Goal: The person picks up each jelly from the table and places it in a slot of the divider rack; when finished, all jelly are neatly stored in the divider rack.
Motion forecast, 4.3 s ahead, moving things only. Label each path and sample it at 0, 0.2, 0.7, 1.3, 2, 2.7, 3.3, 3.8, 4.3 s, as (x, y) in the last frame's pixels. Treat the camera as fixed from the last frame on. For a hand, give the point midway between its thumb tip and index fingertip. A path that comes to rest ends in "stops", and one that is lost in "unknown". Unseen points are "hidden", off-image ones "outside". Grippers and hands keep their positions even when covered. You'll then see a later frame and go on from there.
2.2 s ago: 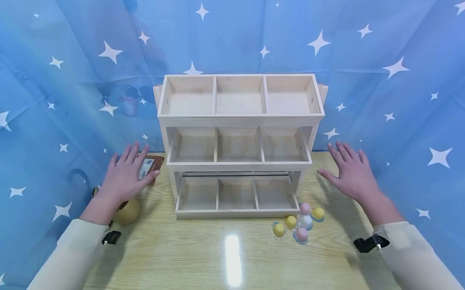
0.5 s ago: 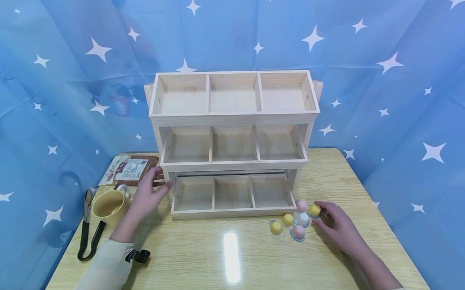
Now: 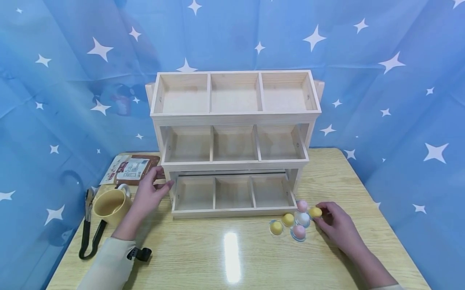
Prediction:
yellow jelly cup: (315, 213) (318, 209) (309, 196) (259, 191) (208, 188) (188, 192) (185, 197) stops
right hand: (322, 213) (325, 210) (315, 197) (266, 192) (213, 189) (193, 193) (190, 198) (190, 196) (215, 200)

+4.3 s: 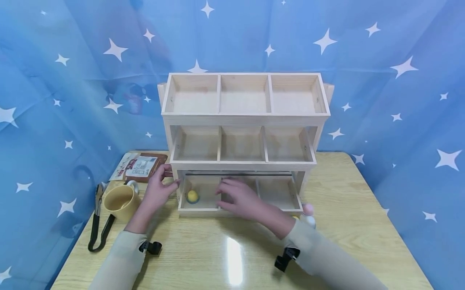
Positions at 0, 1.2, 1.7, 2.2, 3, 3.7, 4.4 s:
pink jelly cup: (304, 235) (304, 235) (304, 234) (303, 236) (275, 219) (222, 202) (203, 197)
right hand: (221, 200) (309, 226) (309, 235) (306, 239) (278, 221) (226, 204) (206, 197)

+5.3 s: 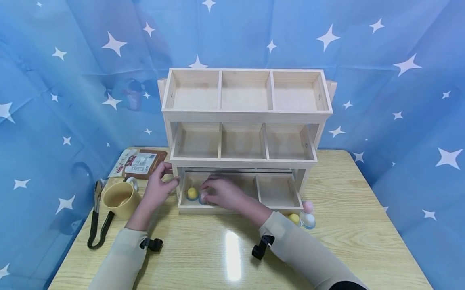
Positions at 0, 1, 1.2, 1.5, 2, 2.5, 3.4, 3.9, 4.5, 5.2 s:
yellow jelly cup: (281, 227) (281, 227) (281, 227) (281, 227) (281, 226) (281, 227) (273, 226) (255, 213) (236, 195) (231, 193)
right hand: (207, 194) (270, 208) (279, 215) (284, 222) (285, 228) (284, 231) (276, 228) (258, 215) (239, 198) (234, 195)

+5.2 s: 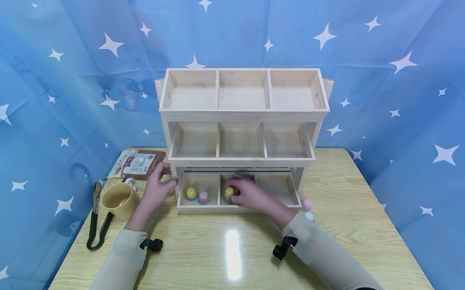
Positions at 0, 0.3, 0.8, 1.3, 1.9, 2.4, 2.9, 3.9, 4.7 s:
yellow jelly cup: (292, 218) (292, 218) (292, 218) (292, 218) (292, 218) (292, 218) (292, 218) (289, 228) (265, 205)
right hand: (233, 194) (232, 196) (233, 194) (243, 193) (280, 201) (298, 215) (300, 220) (292, 231) (269, 208)

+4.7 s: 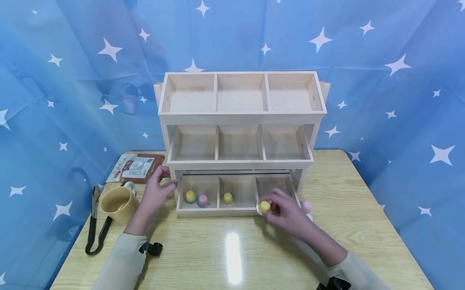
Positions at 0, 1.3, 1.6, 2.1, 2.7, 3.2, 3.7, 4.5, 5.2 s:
yellow jelly cup: (264, 207) (242, 196) stops
right hand: (268, 209) (246, 197) (245, 198) (246, 195) (276, 200) (302, 209) (312, 219) (309, 224) (307, 217)

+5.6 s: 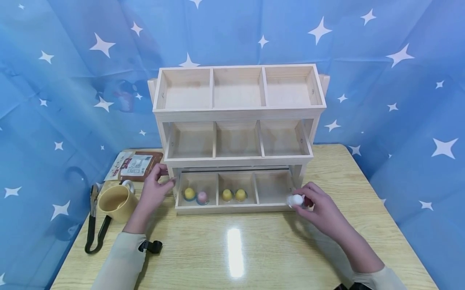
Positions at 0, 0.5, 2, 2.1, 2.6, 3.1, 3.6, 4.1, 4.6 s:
white jelly cup: (296, 201) (277, 193) (265, 195) stops
right hand: (299, 203) (281, 196) (272, 192) (275, 191) (306, 193) (312, 199) (309, 203) (314, 200) (315, 195)

